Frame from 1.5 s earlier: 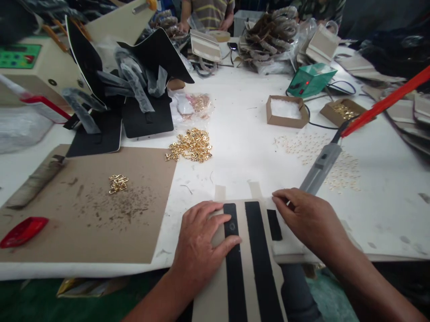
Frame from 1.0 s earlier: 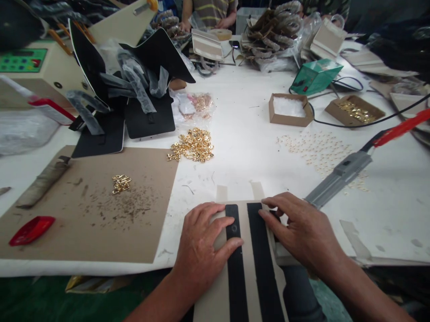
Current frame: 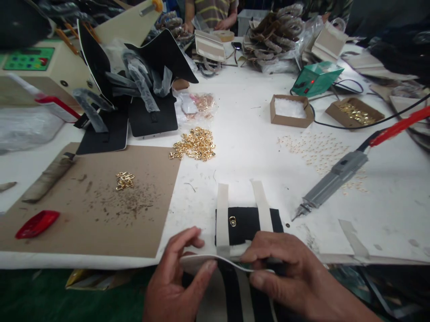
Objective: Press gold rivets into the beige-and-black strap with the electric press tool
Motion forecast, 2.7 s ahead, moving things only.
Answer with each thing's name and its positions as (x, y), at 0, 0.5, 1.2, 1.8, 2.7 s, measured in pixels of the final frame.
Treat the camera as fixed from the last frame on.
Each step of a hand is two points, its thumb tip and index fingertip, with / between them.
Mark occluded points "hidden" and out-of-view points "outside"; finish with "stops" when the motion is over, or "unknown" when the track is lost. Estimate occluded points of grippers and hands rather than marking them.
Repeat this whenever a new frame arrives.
beige-and-black bag panel with wrapped handle: (232, 291) (234, 293) (231, 303) (242, 292) (242, 281)
left hand: (207, 259)/(194, 233) (222, 277)/(223, 281) (221, 272)/(221, 276) (222, 214)/(206, 192) (223, 219)/(206, 188)
right hand: (252, 272)/(243, 266) (237, 225)/(233, 228) (239, 223)/(234, 222) (247, 227)/(246, 224) (245, 217)/(245, 215)

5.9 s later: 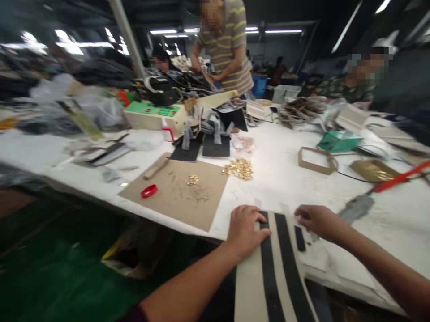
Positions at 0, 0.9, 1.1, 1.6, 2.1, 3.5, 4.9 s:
grey electric press tool on orange tether: (355, 209) (355, 209) (355, 209) (355, 209) (355, 209) (344, 207) (359, 211)
left hand: (275, 233)/(269, 223) (273, 227)/(268, 219) stops

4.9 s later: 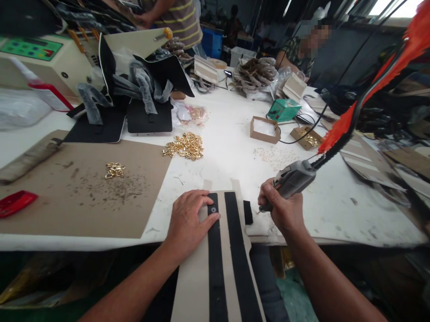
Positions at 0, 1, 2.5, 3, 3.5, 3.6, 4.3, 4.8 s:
grey electric press tool on orange tether: (290, 183) (291, 186) (296, 186) (296, 185) (295, 185) (295, 185) (268, 171) (237, 173)
right hand: (263, 186)/(264, 191) (265, 188)/(266, 193) (268, 187)/(268, 193) (268, 186)/(269, 192) (267, 186)/(268, 192) (268, 186)/(269, 192) (237, 181)/(237, 189) (210, 185)/(215, 192)

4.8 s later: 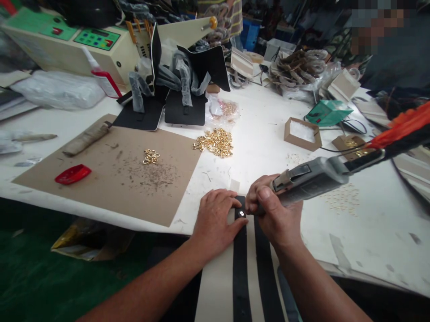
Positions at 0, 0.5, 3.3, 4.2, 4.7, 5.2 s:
beige-and-black bag panel with wrapped handle: (240, 271) (238, 273) hidden hidden (191, 229) (195, 228)
grey electric press tool on orange tether: (302, 183) (283, 184) hidden (350, 249) stops
right hand: (257, 189)/(258, 197) (241, 193)/(248, 199) (145, 180)/(148, 179) (235, 197)/(236, 200) (243, 218)/(241, 220) (249, 213)/(244, 212)

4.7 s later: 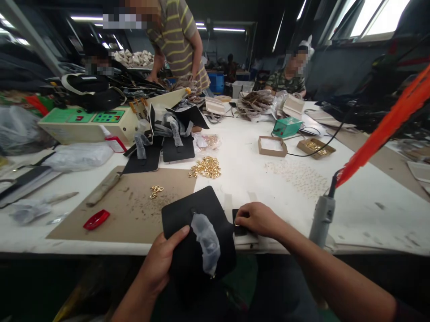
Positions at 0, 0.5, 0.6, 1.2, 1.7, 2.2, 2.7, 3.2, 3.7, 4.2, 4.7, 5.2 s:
beige-and-black bag panel with wrapped handle: (199, 237) (202, 237) (201, 238) (200, 235) (201, 232) (200, 234) (200, 234) (200, 234) (200, 236) (201, 236) (196, 250) (204, 290)
left hand: (191, 227)/(191, 220) (194, 223)/(193, 219) (193, 223)/(193, 218) (193, 223)/(192, 219) (194, 220)/(192, 218) (192, 221)/(191, 218) (193, 223)/(190, 219) (192, 224)/(192, 219) (191, 225)/(192, 219) (192, 225)/(193, 219) (186, 247)/(187, 230) (204, 295)/(198, 271)
right hand: (238, 221)/(237, 224) (241, 216)/(239, 217) (241, 218)/(239, 218) (239, 219)/(239, 220) (240, 215)/(239, 220) (237, 221)/(237, 221) (237, 222)/(234, 218) (238, 220)/(235, 222) (238, 220)/(235, 220) (238, 221)/(235, 221) (239, 222)/(236, 222) (253, 274)/(241, 255)

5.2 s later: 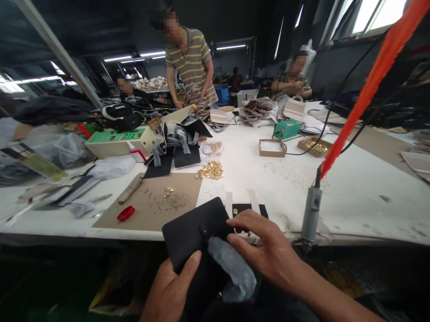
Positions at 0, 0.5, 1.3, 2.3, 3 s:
beige-and-black bag panel with wrapped handle: (200, 250) (213, 259) (243, 264) (241, 241) (236, 240)
left hand: (201, 255)/(199, 247) (244, 320)/(230, 262) (236, 239)/(237, 234) (231, 207)/(232, 208) (229, 210)/(221, 190)
right hand: (232, 236)/(226, 226) (210, 300)/(216, 241) (240, 237)/(238, 238) (240, 208)/(243, 213) (240, 210)/(245, 215)

